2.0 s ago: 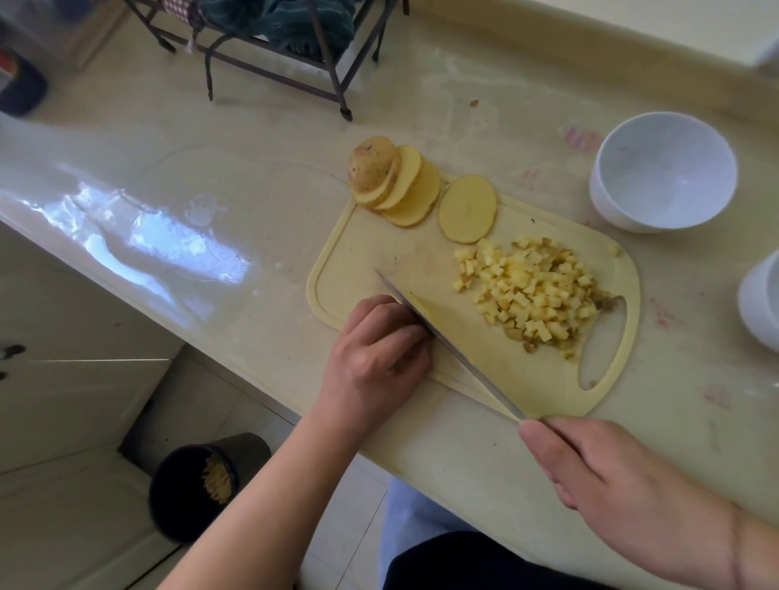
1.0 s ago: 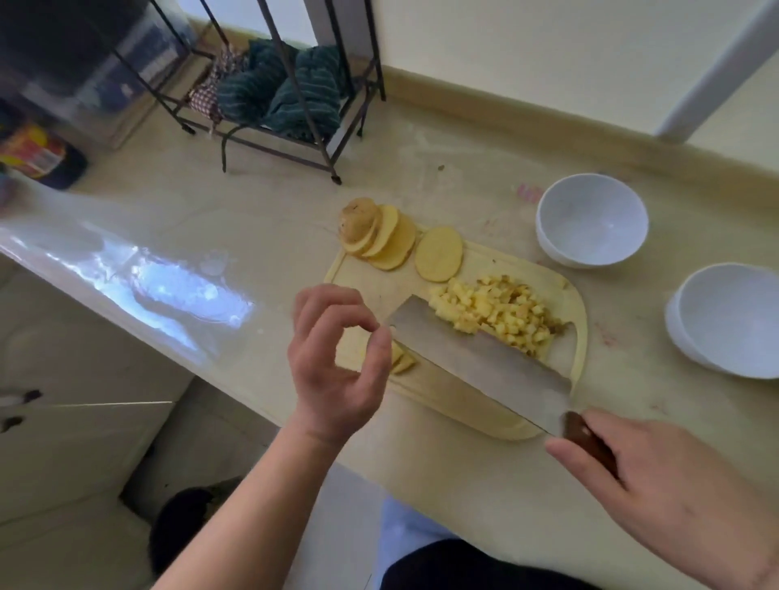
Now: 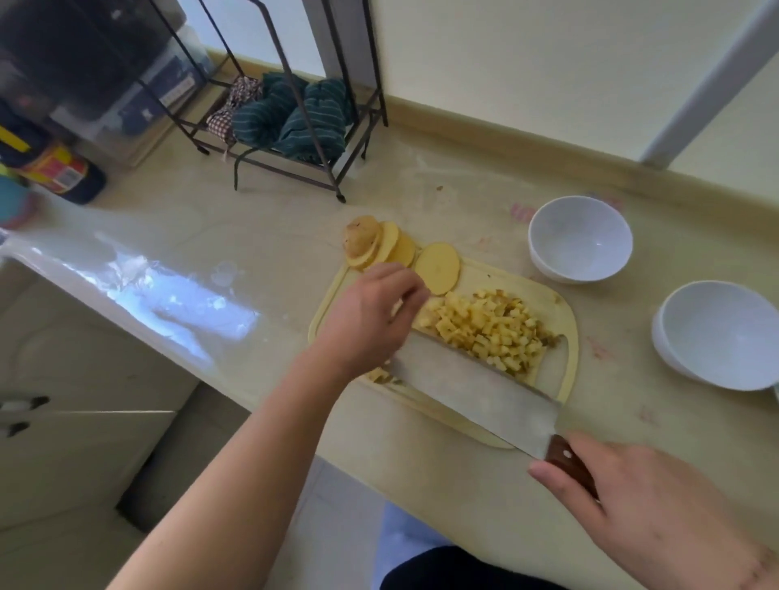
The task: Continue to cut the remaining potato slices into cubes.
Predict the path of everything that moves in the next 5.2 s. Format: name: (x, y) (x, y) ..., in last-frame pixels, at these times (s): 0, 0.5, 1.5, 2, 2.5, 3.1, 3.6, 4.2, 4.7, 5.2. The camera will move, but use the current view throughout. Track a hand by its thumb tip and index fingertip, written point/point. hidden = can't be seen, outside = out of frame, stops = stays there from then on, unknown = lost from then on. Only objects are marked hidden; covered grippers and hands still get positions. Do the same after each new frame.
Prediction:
cleaver with wooden handle: (497, 405) (449, 390) (437, 388) (451, 401) (428, 376) (433, 390) (433, 392) (434, 366) (427, 394) (411, 384)
bunch of potato strips: (381, 372) (385, 372) (390, 358) (392, 358) (390, 359) (387, 360) hidden hidden (381, 366) (376, 365)
left hand: (420, 285)/(411, 300) (400, 379)/(381, 357) (391, 360)/(389, 358) (389, 359)/(390, 358) (387, 356)/(391, 357) (384, 365)/(384, 365) (381, 362)/(384, 362) (380, 363)/(382, 364) (373, 366)/(375, 367) (371, 366)/(377, 364)
right hand: (565, 492)/(567, 470) (479, 425)/(516, 477) (471, 430)/(514, 470) (486, 443)/(527, 484) (457, 402)/(498, 451) (465, 416)/(511, 468) (459, 425)/(513, 465) (467, 398)/(502, 445) (463, 423)/(510, 467) (440, 413)/(489, 452)

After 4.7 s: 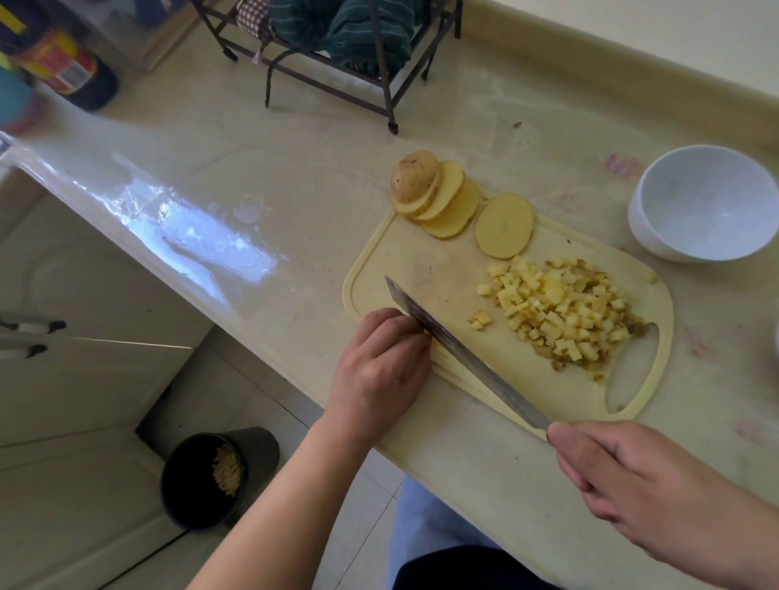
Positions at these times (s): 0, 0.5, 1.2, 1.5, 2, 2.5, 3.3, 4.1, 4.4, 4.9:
cleaver with wooden handle: (493, 381) (471, 365) (476, 375) (475, 383) (475, 375) (476, 383) (469, 362) (450, 358) (470, 350) (584, 348)
left hand: (416, 335)/(418, 335) (414, 334)/(421, 332) (388, 339)/(390, 340) (410, 336)/(410, 335) (409, 333)/(407, 337) (410, 333)/(409, 336) (387, 336)/(395, 334) (405, 327)/(406, 323) (412, 318)/(416, 318) (482, 306)/(489, 309)
right hand: (546, 426)/(592, 482) (513, 408)/(562, 458) (528, 428)/(574, 482) (524, 437)/(572, 482) (527, 432)/(573, 479) (519, 422)/(571, 486) (516, 406)/(557, 466) (494, 400)/(532, 458) (518, 388)/(552, 450) (634, 415)/(653, 495)

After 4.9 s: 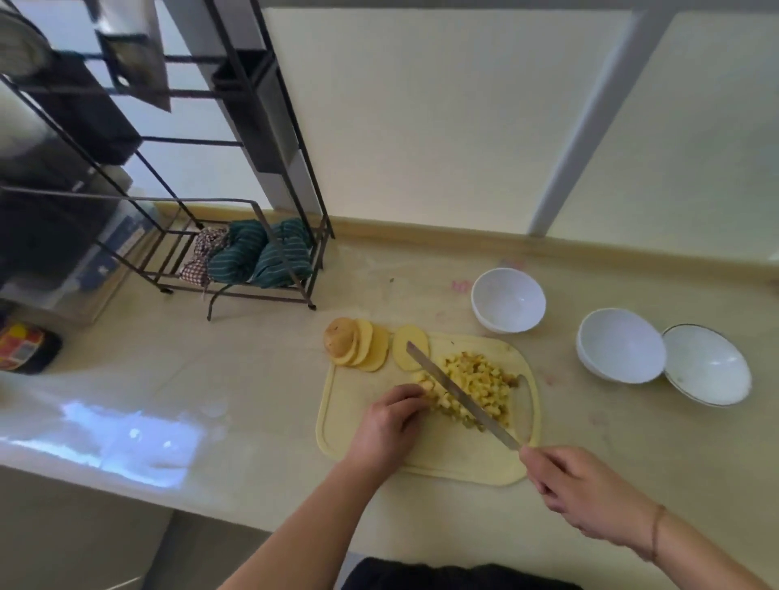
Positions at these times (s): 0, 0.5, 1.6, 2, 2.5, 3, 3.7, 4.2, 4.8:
cleaver with wooden handle: (480, 415) (510, 439) (506, 464) (508, 454) (507, 441) (488, 436) (467, 448) (465, 451) (449, 439)
oval potato slice: (410, 347) (410, 347) (410, 347) (413, 347) (356, 397) (395, 440) (409, 444) (412, 443) (414, 438)
left hand: (418, 408)/(423, 408) (445, 416)/(424, 417) (421, 350)/(417, 317) (422, 338)/(422, 317) (345, 381)/(346, 374) (382, 420)/(377, 410) (428, 453)/(410, 428) (423, 441)/(413, 434) (422, 441)/(414, 437)
right hand: (516, 444)/(549, 485) (525, 474)/(552, 471) (533, 500)/(550, 477) (534, 489)/(594, 512) (541, 445)/(573, 515) (519, 448)/(546, 497) (499, 475)/(526, 506) (498, 465)/(525, 502) (479, 454)/(493, 482)

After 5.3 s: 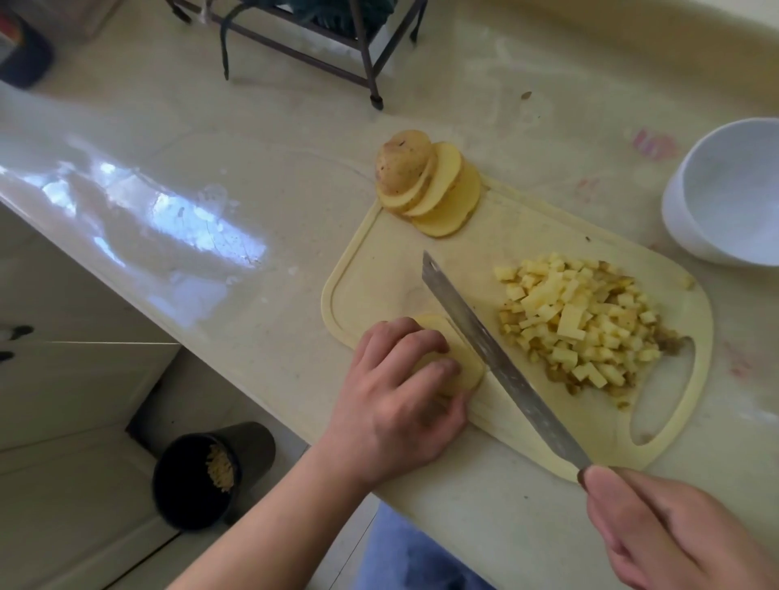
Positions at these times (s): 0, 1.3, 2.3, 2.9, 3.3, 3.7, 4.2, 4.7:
cleaver with wooden handle: (526, 398) (507, 398) (519, 438) (502, 410) (509, 431) (511, 442) (488, 413) (505, 428)
left hand: (460, 374)/(444, 365) (453, 371)/(452, 353) (446, 371)/(443, 360) (445, 373)/(442, 361) (442, 381)/(432, 368) (438, 380)/(436, 369) (439, 379)/(435, 369) (425, 381)/(421, 379)
right hand: (591, 505)/(597, 529) (569, 481)/(578, 508) (582, 543)/(591, 565) (569, 510)/(579, 541) (548, 520)/(582, 556) (576, 546)/(592, 568) (557, 506)/(569, 542) (560, 544)/(591, 565)

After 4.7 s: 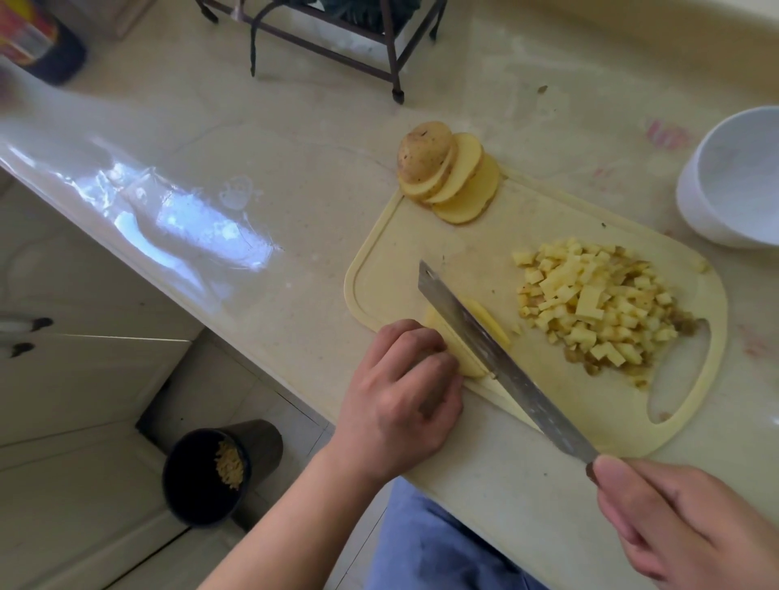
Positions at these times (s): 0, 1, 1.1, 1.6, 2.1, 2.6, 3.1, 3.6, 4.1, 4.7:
cleaver with wooden handle: (529, 398) (494, 366) (498, 368) (510, 386) (511, 416) (504, 390) (500, 406) (495, 408) (496, 393) (749, 432)
right hand: (591, 492)/(614, 529) (551, 424)/(584, 471) (555, 433)/(589, 485) (580, 487)/(614, 519) (594, 519)/(581, 515) (569, 462)/(592, 508) (572, 502)/(590, 534) (549, 489)/(582, 515) (557, 467)/(595, 522) outside

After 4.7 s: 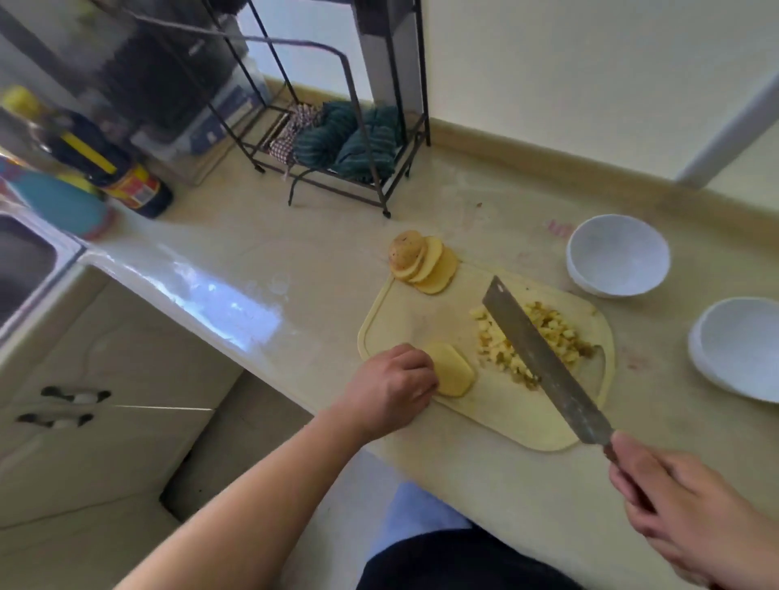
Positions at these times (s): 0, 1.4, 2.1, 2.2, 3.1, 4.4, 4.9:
cleaver with wooden handle: (564, 391) (555, 407) (540, 411) (538, 412) (542, 414) (538, 415) (533, 411)
left hand: (433, 383)/(434, 378) (452, 338)/(466, 337) (457, 339)/(470, 341) (458, 339)/(472, 340) (458, 355)/(462, 353) (442, 390)/(472, 352) (443, 390)/(459, 350)
right hand: (609, 441)/(641, 502) (573, 463)/(566, 530) (558, 469)/(562, 534) (557, 468)/(560, 534) (558, 466)/(563, 534) (556, 465)/(561, 531) (552, 462)/(560, 528)

